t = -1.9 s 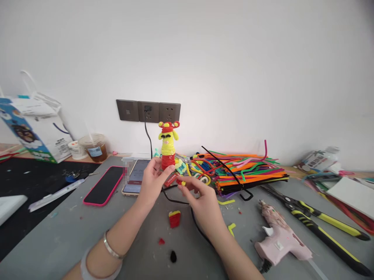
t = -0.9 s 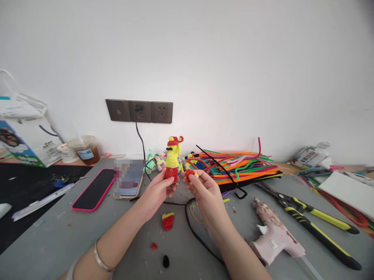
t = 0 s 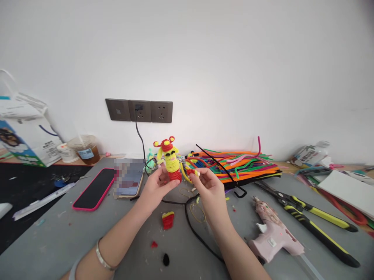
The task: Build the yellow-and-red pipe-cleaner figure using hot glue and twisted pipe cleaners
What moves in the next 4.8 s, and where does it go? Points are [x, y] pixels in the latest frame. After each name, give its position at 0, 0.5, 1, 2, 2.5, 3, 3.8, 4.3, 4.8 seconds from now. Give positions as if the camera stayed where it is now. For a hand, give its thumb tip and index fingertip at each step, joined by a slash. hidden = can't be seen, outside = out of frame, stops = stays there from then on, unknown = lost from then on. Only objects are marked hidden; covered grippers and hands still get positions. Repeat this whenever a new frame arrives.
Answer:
yellow-and-red pipe-cleaner figure: [172, 162] [176, 165] [177, 166] [179, 167] [181, 167] [177, 166] stops
left hand: [181, 178]/[177, 169] [185, 184]/[183, 173] [186, 185]/[184, 175] [186, 186]/[185, 174] [186, 185]/[186, 173] [186, 184]/[184, 173] [186, 186]/[184, 174] [185, 183]/[183, 171] [184, 183]/[182, 171]
right hand: [191, 173]/[194, 174] [195, 172]/[197, 174] [194, 174]/[196, 177] [194, 173]/[196, 174] [197, 172]/[198, 175] [198, 170]/[204, 175] [194, 173]/[198, 178] [191, 175]/[193, 176] [190, 175]/[189, 174]

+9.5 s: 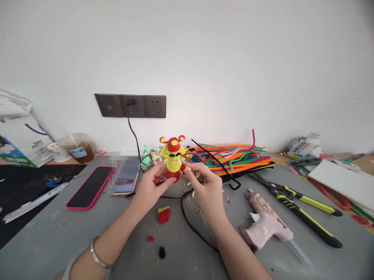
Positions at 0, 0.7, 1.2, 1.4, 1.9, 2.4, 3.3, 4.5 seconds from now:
yellow-and-red pipe-cleaner figure: [174, 161] [171, 158] [174, 159] [174, 160] [173, 158] [168, 155] [175, 159] [174, 159]
small red pipe-cleaner piece with yellow trim: [184, 167] [181, 165] [184, 166] [183, 166] [182, 165] [178, 162] [184, 167] [183, 168]
left hand: [176, 178]/[174, 168] [175, 175]/[172, 169] [176, 177]/[173, 171] [175, 176]/[173, 170] [174, 174]/[172, 168] [171, 171]/[168, 165] [174, 177]/[172, 174] [175, 177]/[171, 176]

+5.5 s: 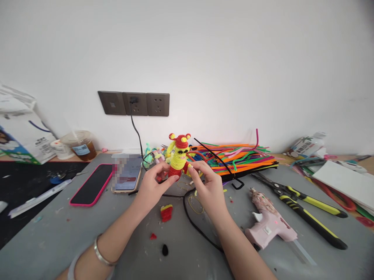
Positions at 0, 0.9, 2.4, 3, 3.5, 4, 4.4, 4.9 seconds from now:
yellow-and-red pipe-cleaner figure: [178, 158] [172, 155] [171, 153] [173, 158] [179, 160] [176, 158] [177, 159] [178, 169]
small red pipe-cleaner piece with yellow trim: [187, 166] [182, 163] [180, 162] [180, 168] [185, 172] [183, 168] [183, 171] [180, 181]
pink hot glue gun: [271, 222] [271, 222] [271, 222] [271, 222] [271, 222] [296, 226] [289, 200] [255, 193]
left hand: [178, 176]/[173, 176] [176, 171]/[173, 165] [173, 168]/[172, 158] [174, 173]/[171, 166] [176, 177]/[174, 172] [176, 176]/[173, 170] [173, 176]/[172, 170] [169, 181]/[170, 175]
right hand: [190, 167]/[185, 171] [188, 168]/[184, 163] [192, 165]/[191, 161] [233, 168]/[236, 173] [270, 245]/[259, 229] [261, 230]/[257, 229] [268, 235]/[259, 225] [248, 218]/[241, 210]

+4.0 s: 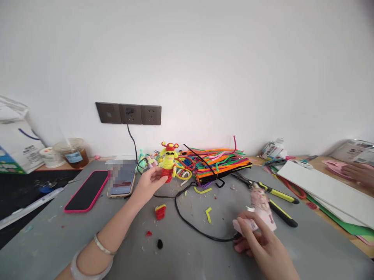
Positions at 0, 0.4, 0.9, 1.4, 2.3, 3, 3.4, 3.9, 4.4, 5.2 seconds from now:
yellow-and-red pipe-cleaner figure: [168, 162] [169, 163] [170, 172] [168, 169] [170, 176] stops
small red pipe-cleaner piece with yellow trim: [175, 170] [175, 173] [172, 182] [171, 178] [173, 183] stops
small red pipe-cleaner piece with yellow trim: [160, 212] [160, 212] [160, 212] [160, 212] [162, 211] [169, 215] [174, 216] [175, 216] [174, 222] [174, 222]
pink hot glue gun: [261, 210] [252, 189] [229, 185] [228, 186] [221, 185] [220, 185] [221, 183] [222, 185] [218, 193] [201, 195]
left hand: [168, 177]/[166, 172] [167, 178]/[165, 173] [163, 183]/[163, 177] [165, 180]/[165, 180] [166, 222]/[159, 212] [156, 216]/[160, 216] [169, 221]/[174, 219] [176, 215]/[171, 214] [168, 186]/[164, 193] [205, 173]/[211, 170]
right hand: [238, 217]/[237, 219] [241, 219]/[236, 213] [226, 206]/[222, 202] [226, 205]/[220, 208] [223, 202]/[218, 207] [222, 203]/[217, 207] [223, 202]/[217, 209] [227, 201]/[220, 211] [227, 211]/[217, 213] [215, 206]/[218, 217]

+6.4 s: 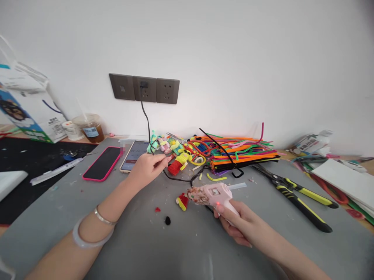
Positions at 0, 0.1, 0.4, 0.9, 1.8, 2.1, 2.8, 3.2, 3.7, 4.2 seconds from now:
pink hot glue gun: [213, 195] [212, 195] [212, 194] [213, 195] [214, 198] [219, 204] [222, 203] [226, 205] stops
left hand: [168, 158]/[163, 170] [168, 159]/[163, 171] [169, 161]/[163, 173] [170, 165]/[158, 177] [227, 185]/[230, 187] [238, 185]/[243, 193] [242, 188]/[239, 196] [245, 190]/[242, 198] [245, 192]/[242, 200] [244, 191]/[238, 200]
right hand: [216, 202]/[220, 218] [215, 201]/[219, 217] [213, 202]/[219, 218] [213, 204]/[225, 221] [213, 202]/[214, 217] [212, 203]/[218, 220] [216, 206]/[225, 222] [221, 209]/[229, 225] [222, 212]/[227, 226] [221, 210]/[231, 226]

